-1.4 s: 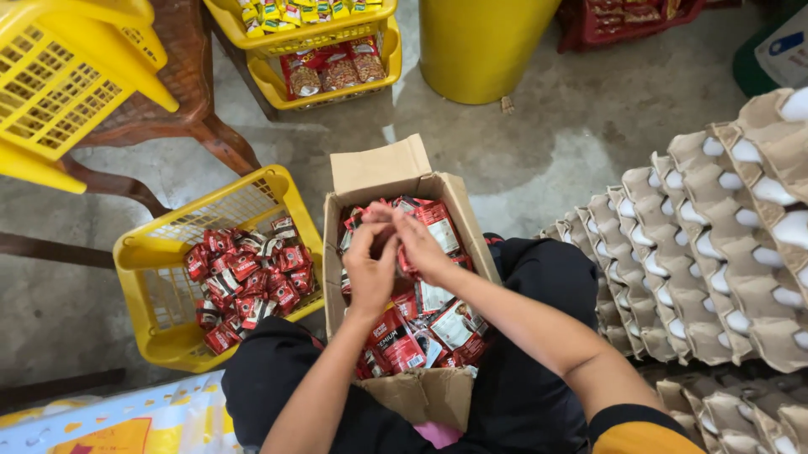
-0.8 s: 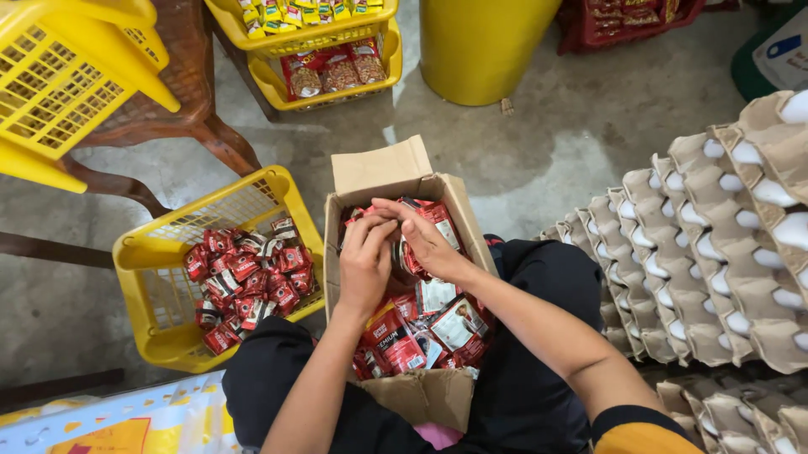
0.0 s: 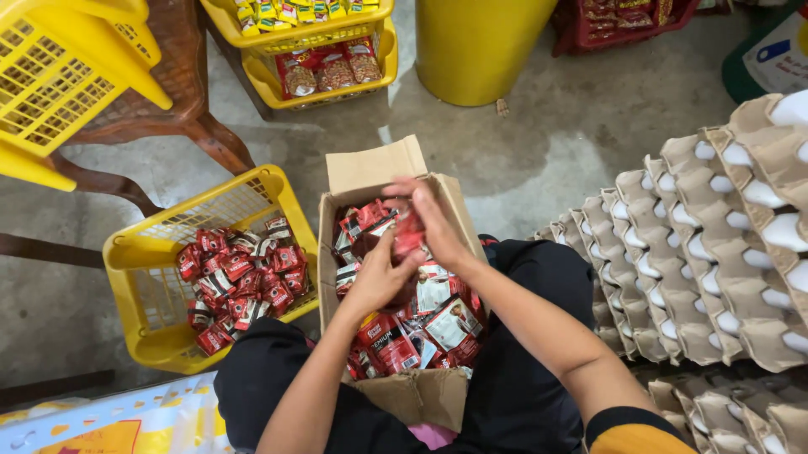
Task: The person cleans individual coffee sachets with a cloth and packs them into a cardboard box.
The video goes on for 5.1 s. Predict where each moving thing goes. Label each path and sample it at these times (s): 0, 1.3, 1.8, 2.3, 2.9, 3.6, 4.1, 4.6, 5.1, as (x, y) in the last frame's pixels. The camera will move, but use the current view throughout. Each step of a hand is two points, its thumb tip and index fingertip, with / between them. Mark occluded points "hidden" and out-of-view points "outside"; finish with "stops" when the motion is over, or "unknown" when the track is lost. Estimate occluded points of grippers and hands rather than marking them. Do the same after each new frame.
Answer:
brown cloth: (410, 227) (404, 219) (417, 241) (418, 179) (432, 207) (428, 213) (424, 215) (416, 224) (405, 224)
red Nescafe coffee sachet: hidden (353, 272) (349, 272) (336, 193) (393, 203) (380, 188) (398, 204) (382, 208) (369, 220)
left hand: (416, 248)/(405, 228) (362, 300)/(358, 295) (361, 304)/(360, 283) (355, 213)/(319, 191) (395, 218)/(379, 187) (373, 209)/(355, 203) (413, 223)/(397, 195) (361, 205)/(366, 201) (360, 206)/(363, 209)
right hand: (419, 190)/(394, 179) (447, 171)/(412, 185) (440, 191)/(408, 205) (433, 185)/(426, 165) (424, 177)/(415, 173) (437, 176)/(427, 164) (427, 190)/(419, 180) (425, 179)/(408, 178) (400, 213)/(393, 204)

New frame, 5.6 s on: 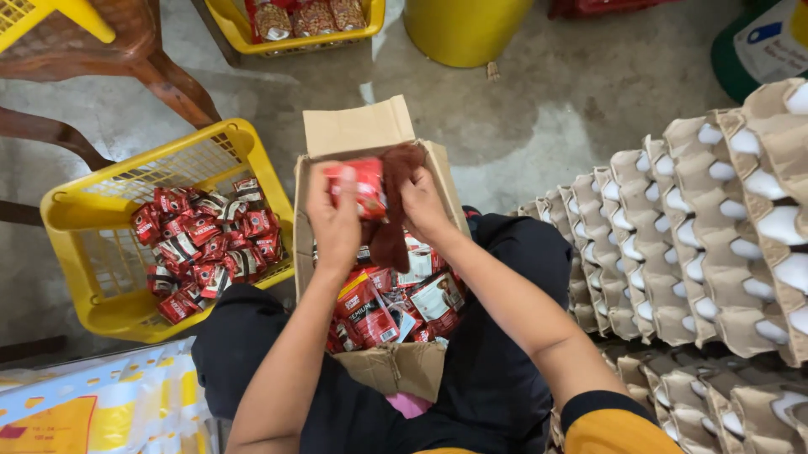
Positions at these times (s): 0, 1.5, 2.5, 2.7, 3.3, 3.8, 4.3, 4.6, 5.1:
brown cloth: (396, 199) (415, 178) (415, 154) (422, 169) (414, 167) (406, 169) (403, 187) (423, 200) (395, 192)
red Nescafe coffee sachet: (360, 187) (385, 167) (386, 161) (388, 162) (395, 168) (380, 182) (378, 196) (406, 195) (363, 202)
left hand: (355, 172)/(354, 175) (376, 183)/(368, 170) (398, 198)/(389, 205) (398, 198)/(387, 205) (395, 199)/(375, 196) (370, 185)/(365, 179) (385, 185)/(384, 180) (400, 192)/(397, 187) (350, 169)/(351, 172)
right hand: (391, 170)/(379, 168) (424, 147)/(411, 146) (415, 151)/(410, 133) (422, 145)/(421, 128) (415, 157)/(402, 137) (409, 157)/(405, 143) (395, 169)/(382, 169) (431, 129)/(400, 148) (384, 192)/(374, 166)

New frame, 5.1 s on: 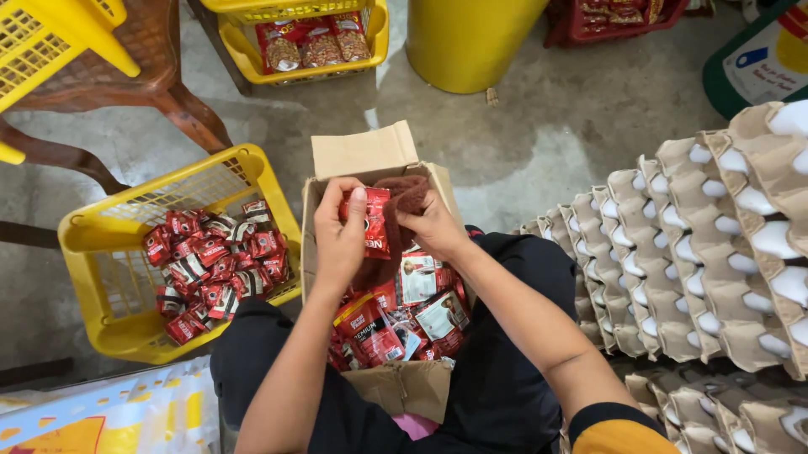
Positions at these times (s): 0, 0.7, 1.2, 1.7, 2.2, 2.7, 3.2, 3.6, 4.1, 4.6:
brown cloth: (401, 212) (403, 205) (384, 231) (413, 208) (424, 189) (415, 204) (426, 212) (411, 213) (429, 214) (445, 201)
red Nescafe coffee sachet: (371, 221) (379, 225) (359, 190) (377, 162) (402, 169) (415, 189) (414, 192) (389, 173) (415, 176) (430, 194)
left hand: (360, 189)/(360, 192) (378, 203)/(371, 204) (333, 183)/(325, 191) (375, 195)/(362, 197) (399, 203)/(385, 210) (394, 229)/(389, 221) (413, 224)/(406, 217) (378, 207)/(366, 191) (409, 216)/(398, 189) (411, 227)/(412, 200)
right hand: (391, 211)/(381, 187) (399, 198)/(386, 195) (391, 196)/(386, 192) (421, 182)/(389, 183) (426, 174)/(413, 162) (412, 214)/(408, 177) (446, 155)/(415, 162) (392, 208)/(385, 211) (439, 169)/(422, 165) (473, 142)/(446, 143)

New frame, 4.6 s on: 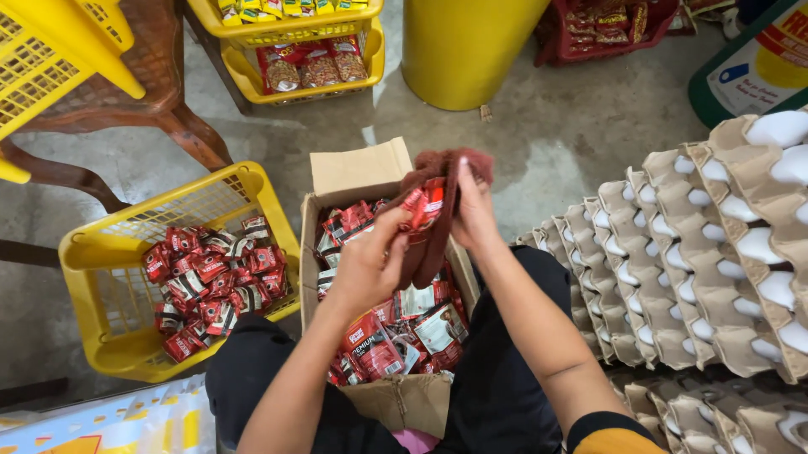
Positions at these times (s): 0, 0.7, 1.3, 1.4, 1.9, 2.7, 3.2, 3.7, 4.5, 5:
brown cloth: (437, 214) (423, 229) (390, 216) (403, 216) (399, 223) (408, 215) (411, 200) (416, 228) (419, 217) (409, 193)
red Nescafe coffee sachet: (422, 208) (405, 213) (382, 243) (382, 248) (379, 243) (372, 220) (402, 250) (326, 191) (398, 210) (385, 215)
left hand: (404, 240)/(405, 215) (399, 229)/(392, 227) (382, 241)/(371, 255) (379, 235)/(376, 247) (367, 225)/(376, 249) (348, 214)/(363, 239) (374, 231)/(380, 248) (295, 196)/(319, 193) (393, 225)/(370, 203) (388, 221)/(374, 200)
right hand: (462, 157)/(436, 159) (435, 174)/(421, 175) (376, 236)/(373, 220) (381, 225)/(383, 212) (385, 223)/(375, 200) (465, 152)/(415, 171) (471, 170)/(430, 175) (403, 196)/(401, 188) (415, 193)/(403, 188) (438, 198)/(419, 186)

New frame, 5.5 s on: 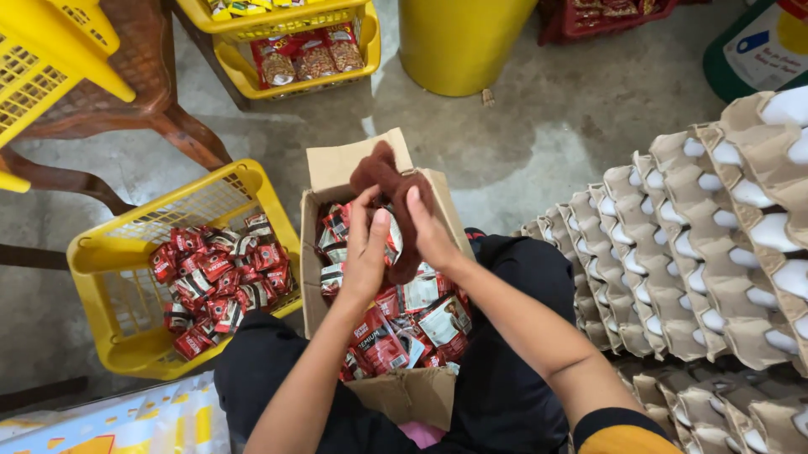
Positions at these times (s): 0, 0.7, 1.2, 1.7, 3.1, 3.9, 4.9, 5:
brown cloth: (396, 202) (384, 210) (374, 203) (361, 207) (400, 228) (388, 255) (369, 219) (373, 222)
red Nescafe coffee sachet: (389, 236) (389, 251) (388, 247) (381, 235) (368, 217) (375, 199) (390, 196) (385, 198)
left hand: (382, 211)/(378, 188) (382, 231)/(375, 210) (393, 237)/(383, 212) (397, 238)/(378, 209) (379, 225)/(356, 197) (344, 213)/(342, 190) (371, 222)/(365, 191) (373, 222)/(367, 198)
right hand: (418, 191)/(390, 191) (408, 193)/(371, 191) (396, 191)/(354, 200) (392, 203)/(358, 215) (395, 184)/(387, 180) (387, 190)/(370, 188) stops

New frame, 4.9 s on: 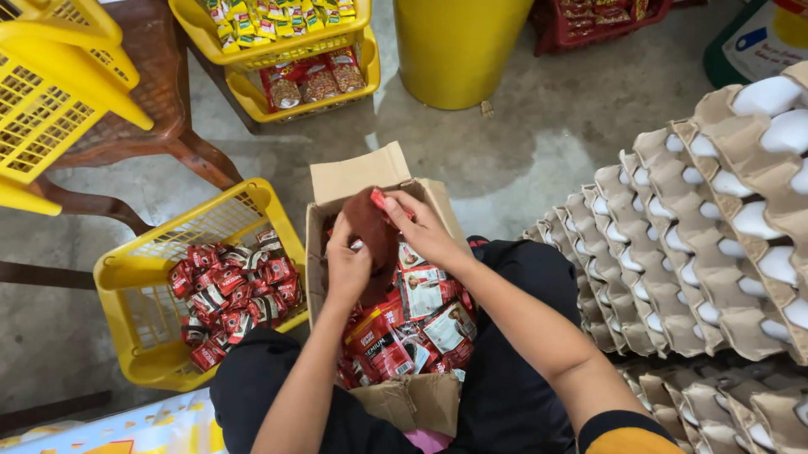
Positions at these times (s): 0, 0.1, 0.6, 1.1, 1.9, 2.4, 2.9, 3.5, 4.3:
brown cloth: (369, 230) (373, 232) (386, 260) (384, 255) (368, 250) (383, 263) (378, 265) (419, 284) (375, 255)
red Nescafe coffee sachet: (389, 207) (384, 208) (397, 216) (402, 217) (390, 220) (394, 231) (397, 238) (409, 216) (398, 207)
left hand: (371, 232)/(364, 203) (373, 232)/(367, 209) (380, 241)/(378, 220) (381, 233)/(380, 220) (360, 228)/(360, 213) (381, 239)/(380, 238) (378, 238)/(379, 231) (408, 266)/(418, 240) (359, 233)/(359, 213)
right hand: (388, 203)/(374, 196) (388, 203)/(374, 201) (383, 205)/(387, 204) (383, 209)/(387, 209) (391, 200)/(388, 204) (390, 206)/(391, 213) (390, 210)/(394, 219) (412, 186)/(413, 195) (410, 188)/(409, 191)

